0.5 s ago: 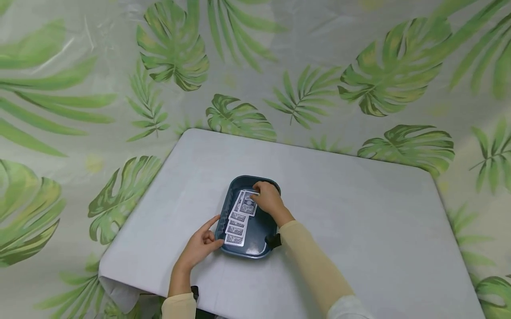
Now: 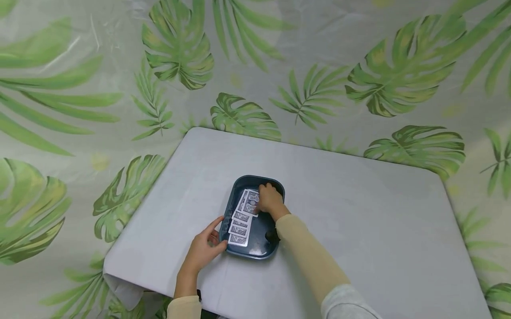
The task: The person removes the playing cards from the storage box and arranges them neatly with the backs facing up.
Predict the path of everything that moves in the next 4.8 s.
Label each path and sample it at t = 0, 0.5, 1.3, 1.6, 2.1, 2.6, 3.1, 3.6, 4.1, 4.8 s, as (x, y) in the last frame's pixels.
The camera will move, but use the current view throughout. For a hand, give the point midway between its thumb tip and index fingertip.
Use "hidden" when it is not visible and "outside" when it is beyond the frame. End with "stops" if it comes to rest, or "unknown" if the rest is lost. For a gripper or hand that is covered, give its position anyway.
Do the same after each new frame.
blue-backed playing card: (252, 203) (251, 205) (255, 199) (283, 189) (301, 196) (296, 206) stops
right hand: (260, 199) (261, 195) (262, 185) (291, 174) (311, 184) (305, 194) (305, 196) (305, 196) (300, 184) (262, 184)

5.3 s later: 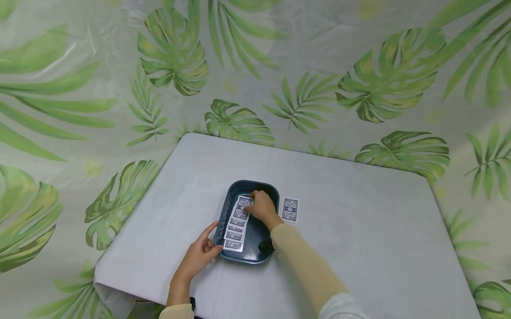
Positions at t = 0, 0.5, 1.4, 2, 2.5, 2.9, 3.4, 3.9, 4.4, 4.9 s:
blue-backed playing card: (244, 208) (243, 208) (245, 205) (250, 198) (268, 194) (292, 195) (312, 205) (311, 212) stops
right hand: (250, 202) (251, 205) (255, 197) (259, 186) (278, 181) (303, 185) (324, 196) (321, 202) stops

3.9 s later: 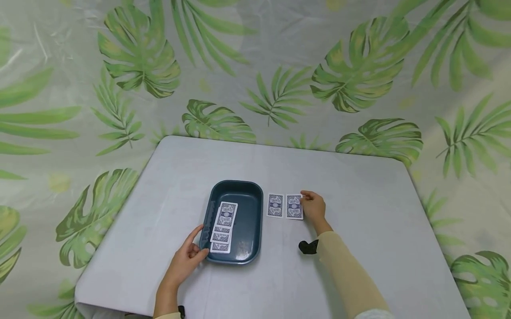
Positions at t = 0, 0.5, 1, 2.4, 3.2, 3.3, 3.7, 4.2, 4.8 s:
right hand: (304, 196) (302, 197) (303, 199) (251, 177) (236, 199) (236, 201) (234, 210) (234, 209) (234, 204)

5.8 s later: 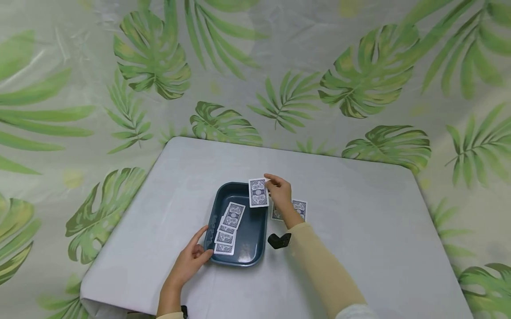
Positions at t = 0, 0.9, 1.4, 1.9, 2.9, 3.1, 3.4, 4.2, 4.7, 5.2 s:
blue-backed playing card: (258, 192) (311, 206) (318, 213) stops
right hand: (269, 178) (322, 195) (330, 202) (329, 204) (329, 204) (330, 203) (323, 198) (265, 182) (242, 195) (239, 206)

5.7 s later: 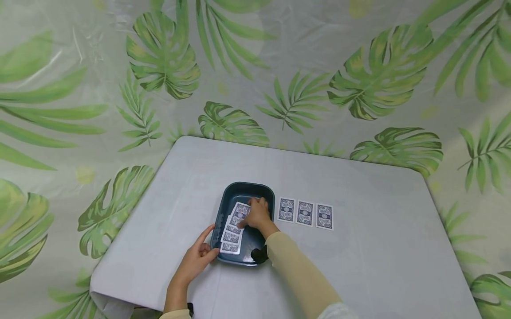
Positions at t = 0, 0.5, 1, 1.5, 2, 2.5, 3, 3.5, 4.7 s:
blue-backed playing card: (240, 215) (240, 216) (240, 212) (245, 205) (277, 195) (313, 205) (341, 216) (346, 220) (345, 220)
right hand: (247, 213) (249, 212) (252, 204) (254, 191) (285, 182) (323, 193) (351, 205) (358, 210) (353, 208)

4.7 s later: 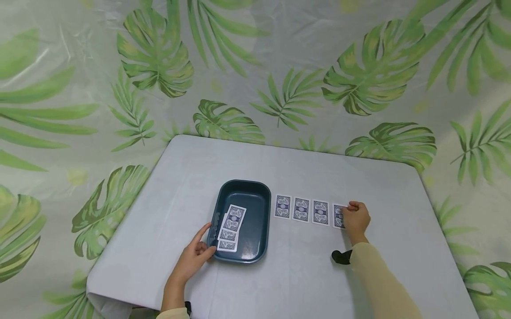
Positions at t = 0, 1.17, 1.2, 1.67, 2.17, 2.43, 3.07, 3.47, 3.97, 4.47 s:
blue-backed playing card: (234, 218) (234, 218) (234, 218) (234, 218) (234, 218) (231, 218) (233, 218) (231, 215) (235, 210) (255, 200)
right hand: (349, 204) (272, 181) (270, 181) (247, 188) (242, 203) (242, 208) (244, 214) (244, 205) (243, 195) (264, 185)

